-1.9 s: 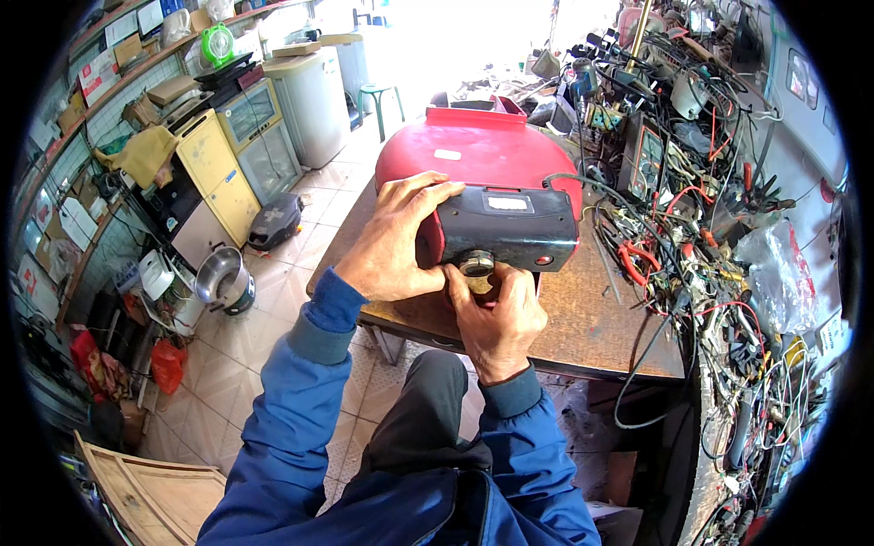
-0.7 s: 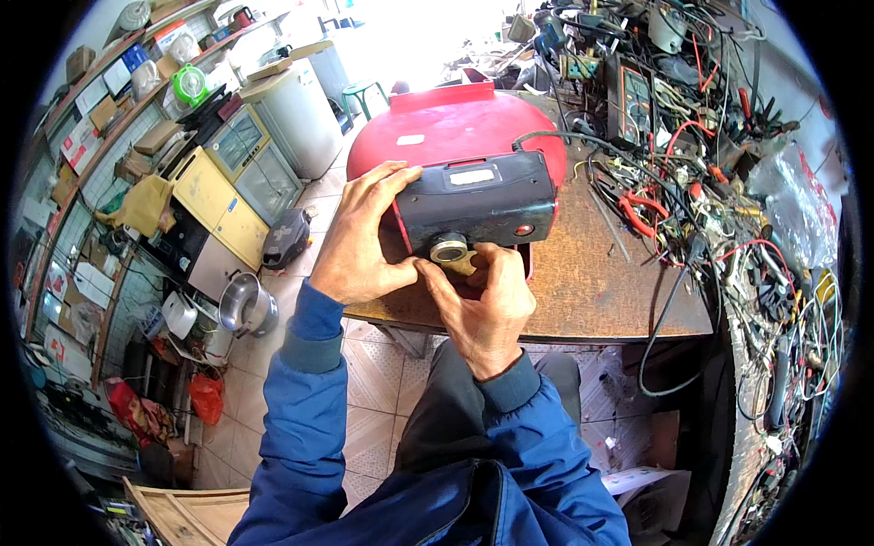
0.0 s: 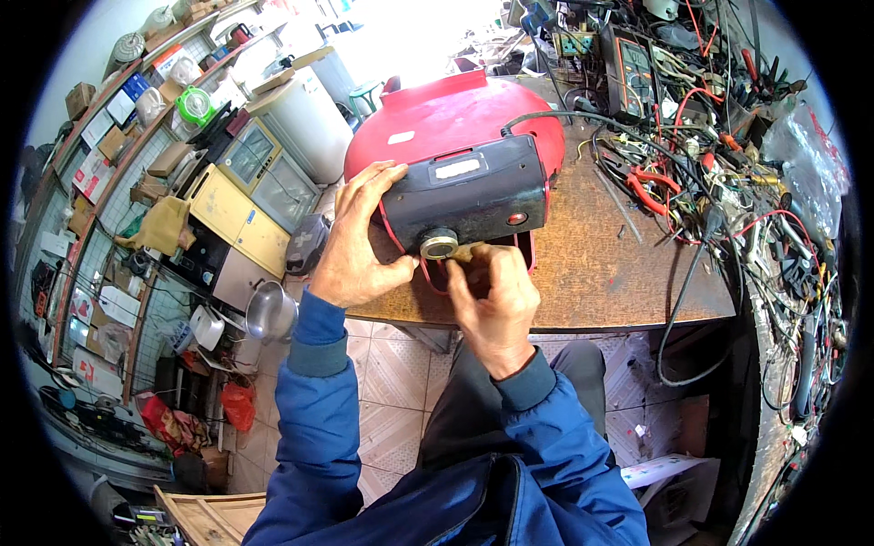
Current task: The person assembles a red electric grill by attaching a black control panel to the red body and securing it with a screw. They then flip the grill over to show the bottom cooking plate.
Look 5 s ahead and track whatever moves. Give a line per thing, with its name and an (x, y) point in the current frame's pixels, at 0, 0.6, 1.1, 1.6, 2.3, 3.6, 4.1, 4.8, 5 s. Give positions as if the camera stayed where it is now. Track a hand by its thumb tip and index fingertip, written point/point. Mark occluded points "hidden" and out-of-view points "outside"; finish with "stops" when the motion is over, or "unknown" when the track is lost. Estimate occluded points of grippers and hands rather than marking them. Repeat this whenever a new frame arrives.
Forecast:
red and black electric grill: (455, 164) (447, 167) (447, 164) (457, 164) (458, 157) (451, 164) (456, 163) (481, 113) (477, 100)
left hand: (398, 257)/(400, 168) (394, 253)/(388, 168) (413, 252)/(390, 170) (436, 254)/(401, 173) (434, 260)/(395, 169) (346, 216)/(357, 217) (367, 187)/(391, 209) (383, 130)/(423, 158) (400, 120)/(434, 141)
right hand: (454, 267)/(473, 253) (463, 265)/(469, 253) (461, 269)/(470, 254) (466, 270)/(478, 252) (474, 276)/(480, 259) (554, 314)/(558, 304) (471, 217)/(480, 182) (423, 161)/(423, 104) (453, 142)/(449, 73)

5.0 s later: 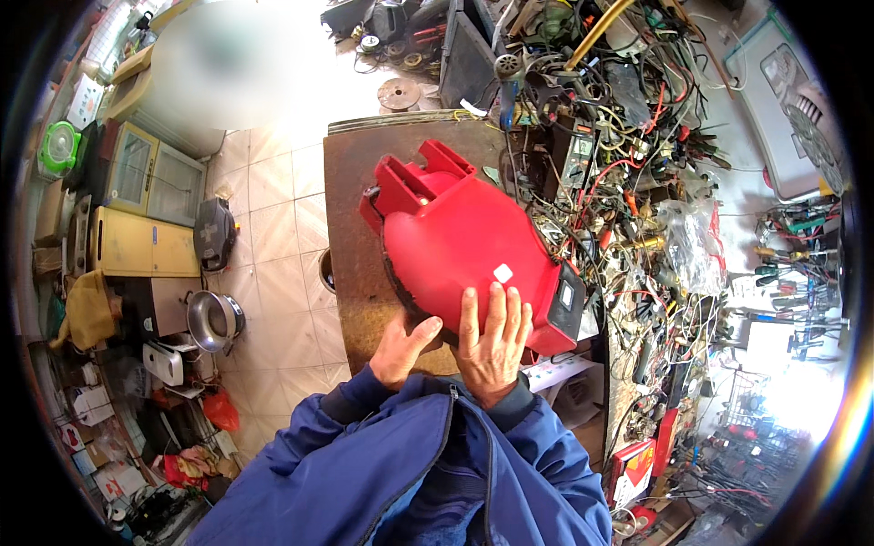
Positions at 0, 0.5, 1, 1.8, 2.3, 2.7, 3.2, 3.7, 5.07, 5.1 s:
red and black electric grill: (464, 250) (465, 258) (468, 251) (476, 274) (456, 270) (432, 269) (432, 264) (439, 259) (448, 257) (450, 256)
black power cord: (591, 291) (591, 291) (591, 291) (591, 291) (591, 291) (591, 291) (573, 297) hidden (597, 381) (600, 379)
left hand: (432, 316)/(441, 299) (421, 282)/(433, 276) (410, 287)/(423, 282) (419, 327)/(422, 315) (429, 358)/(432, 333) (387, 334)/(402, 321) (386, 329)/(404, 317) (399, 321)/(413, 310) (413, 327)/(405, 345) (414, 325)/(407, 344)
right hand: (468, 325)/(471, 289) (459, 329)/(452, 253) (483, 262)/(511, 182) (557, 278)/(549, 265) (542, 260)/(522, 258) (525, 261)/(506, 263) (510, 349)/(512, 341) (504, 355)/(497, 339) (656, 414)/(663, 405) (660, 407)/(668, 397)

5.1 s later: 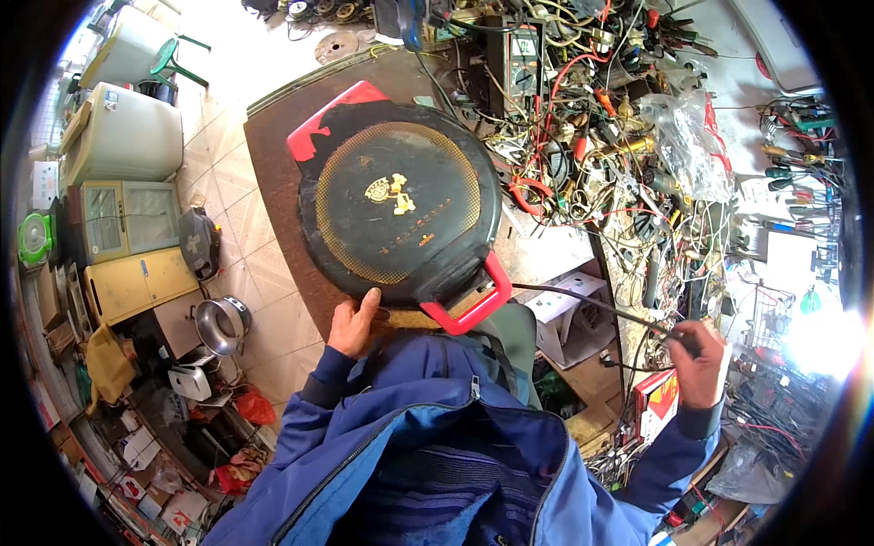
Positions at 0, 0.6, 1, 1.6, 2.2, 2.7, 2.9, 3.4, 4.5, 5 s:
red and black electric grill: (399, 205) (393, 206) (393, 206) (393, 206) (393, 206) (393, 206) (393, 206) (408, 223) (411, 231) (385, 172)
black power cord: (604, 307) (554, 170) (519, 166) (391, 267) (469, 183) (565, 200) stops
left hand: (372, 291)/(377, 310) (407, 296)/(398, 291) (444, 237)/(442, 236) (389, 223)/(378, 206) (411, 240)/(405, 205) (428, 298)/(417, 289) (427, 292)/(407, 298) (454, 293)/(457, 289) (417, 293)/(395, 291) (143, 92)/(138, 64)
right hand: (672, 346)/(680, 334) (624, 160)/(628, 143) (492, 235)/(487, 183) (512, 259)/(517, 254) (526, 243)/(528, 244) (525, 227)/(524, 224) (522, 237)/(521, 229) (572, 196)/(596, 177) (515, 249)/(518, 242) (514, 265)/(517, 258)

